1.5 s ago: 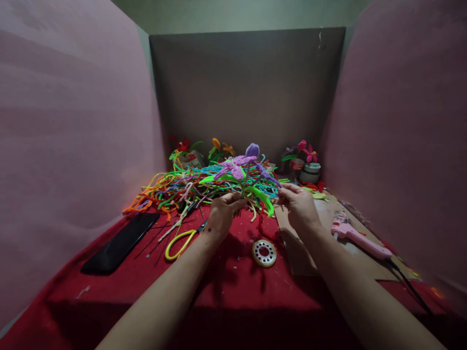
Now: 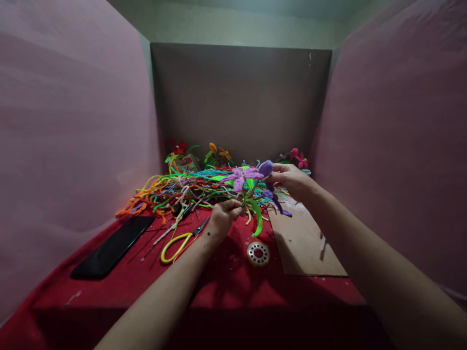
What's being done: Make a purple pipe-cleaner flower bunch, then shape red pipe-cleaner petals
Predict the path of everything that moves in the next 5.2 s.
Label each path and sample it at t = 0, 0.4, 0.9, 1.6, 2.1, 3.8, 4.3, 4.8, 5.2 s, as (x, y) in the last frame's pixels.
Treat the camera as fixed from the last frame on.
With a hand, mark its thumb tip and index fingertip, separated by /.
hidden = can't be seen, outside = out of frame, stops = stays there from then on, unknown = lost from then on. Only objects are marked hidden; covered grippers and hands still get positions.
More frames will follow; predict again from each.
left hand: (246, 210)/(245, 212) (245, 209)/(244, 211) (243, 207)/(243, 210) (245, 205)/(243, 209) (247, 206)/(241, 210) (246, 202)/(243, 209) (251, 203)/(255, 215) (258, 214)/(254, 221) (255, 211)/(252, 221)
right hand: (265, 179)/(261, 175) (262, 182)/(261, 183) (262, 171)/(257, 172) (277, 190)/(267, 170) (257, 199)/(253, 196) unknown

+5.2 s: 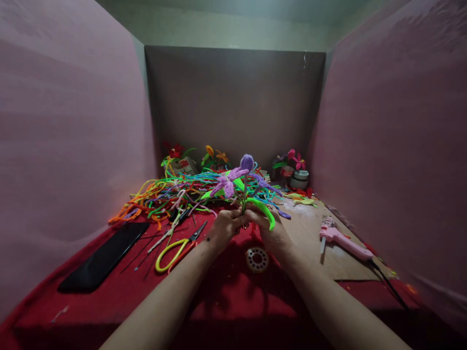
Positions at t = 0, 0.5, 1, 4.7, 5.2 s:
purple pipe-cleaner flower bunch: (239, 186) (208, 178) hidden (233, 153) (233, 153)
left hand: (253, 216)/(250, 225) (231, 199)/(231, 207) unknown
right hand: (247, 213)/(245, 209) (281, 196)/(281, 196) (263, 185)/(263, 170) (238, 151)/(238, 142) (238, 154)/(237, 143)

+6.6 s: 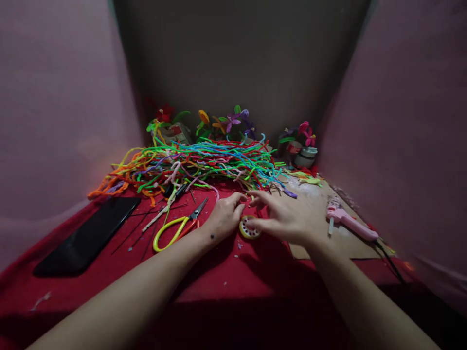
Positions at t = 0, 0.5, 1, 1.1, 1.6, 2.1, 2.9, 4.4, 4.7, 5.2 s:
tape roll with white perforated core: (250, 227) (254, 218) (276, 214) (290, 217) (301, 231) (303, 230) stops
red pipe cleaner: (261, 211) (261, 211) (261, 211) (261, 211) (261, 211) (257, 204) (281, 202) (220, 190) (213, 191) (209, 191)
left hand: (244, 204)/(250, 203) (241, 196)/(243, 194) (249, 203)/(250, 201) (245, 202)/(247, 203) (235, 193)/(238, 195) (207, 176)/(207, 180) (207, 190)/(213, 177) (188, 154)/(196, 157) (182, 153)/(191, 154) (175, 152)/(183, 148)
right hand: (251, 220)/(246, 194) (253, 229)/(252, 191) (275, 225)/(276, 186) (289, 227)/(287, 191) (297, 227)/(292, 203) (260, 206)/(260, 205) (276, 188)/(273, 184) (244, 200)/(242, 208) (247, 207)/(243, 209) (250, 212)/(248, 208)

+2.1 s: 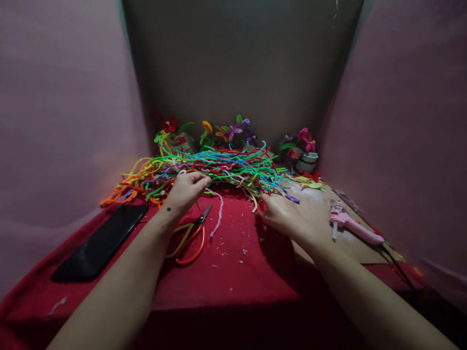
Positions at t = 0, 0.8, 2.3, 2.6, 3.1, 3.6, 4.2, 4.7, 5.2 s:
red pipe cleaner: (260, 210) (284, 207) (225, 196) (218, 197) (214, 198) (212, 198) (227, 182) (236, 176) (236, 169)
scissors with yellow and orange handles: (192, 235) (192, 235) (192, 235) (192, 235) (192, 235) (192, 235) (192, 235) (193, 219) (201, 223)
left hand: (212, 183)/(212, 187) (211, 197)/(218, 184) (194, 163)/(202, 165) (188, 162)/(197, 163) (182, 162)/(190, 158) (183, 159)/(190, 155) (220, 178)/(217, 185) (186, 225)/(189, 220) (199, 231)/(202, 214)
right hand: (263, 211)/(264, 210) (278, 194)/(275, 189) (248, 205)/(246, 214) (251, 212)/(247, 215) (254, 217)/(251, 214) (251, 219)/(252, 220) (255, 204)/(255, 204) (256, 199)/(256, 202) (258, 200)/(255, 201)

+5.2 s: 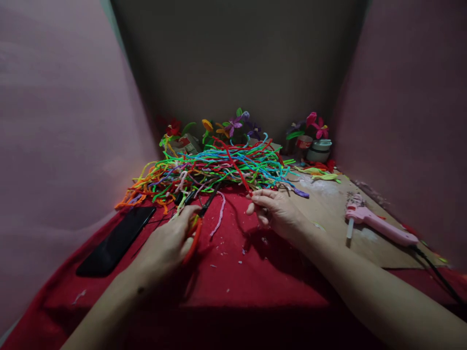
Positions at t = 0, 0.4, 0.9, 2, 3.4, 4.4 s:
red pipe cleaner: (235, 165) (223, 166) (240, 175) (251, 180) (248, 183) (232, 174)
scissors with yellow and orange handles: (196, 224) (220, 220) (223, 223) (234, 233) (216, 203) (191, 219)
left hand: (196, 231)/(200, 214) (204, 227)/(215, 211) (209, 229)/(219, 213) (228, 246)/(234, 230) (208, 214)/(210, 202) (247, 192)/(243, 195)
right hand: (253, 198)/(251, 199) (252, 202)/(247, 199) (252, 204)/(252, 205) (253, 208)/(255, 208) (247, 216)/(247, 213) (241, 213)/(243, 222)

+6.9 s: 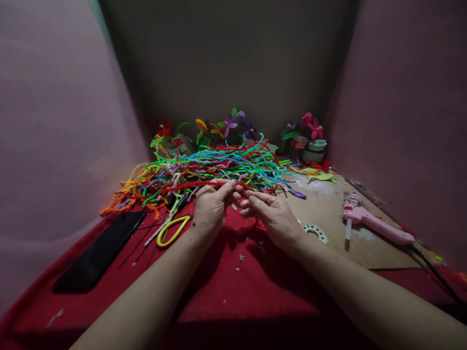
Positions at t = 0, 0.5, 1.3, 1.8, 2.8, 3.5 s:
red pipe cleaner: (223, 183) (250, 195) (242, 191) (243, 188) (240, 189) (239, 195)
left hand: (238, 181)/(238, 187) (255, 197)/(252, 205) (252, 196)/(251, 201) (250, 192)/(249, 195) (250, 193)/(245, 200) (244, 190)/(233, 196)
right hand: (250, 195)/(243, 194) (253, 192)/(251, 202) (245, 206)/(244, 216) (252, 204)/(251, 201) (245, 208)/(246, 209) (247, 204)/(245, 208)

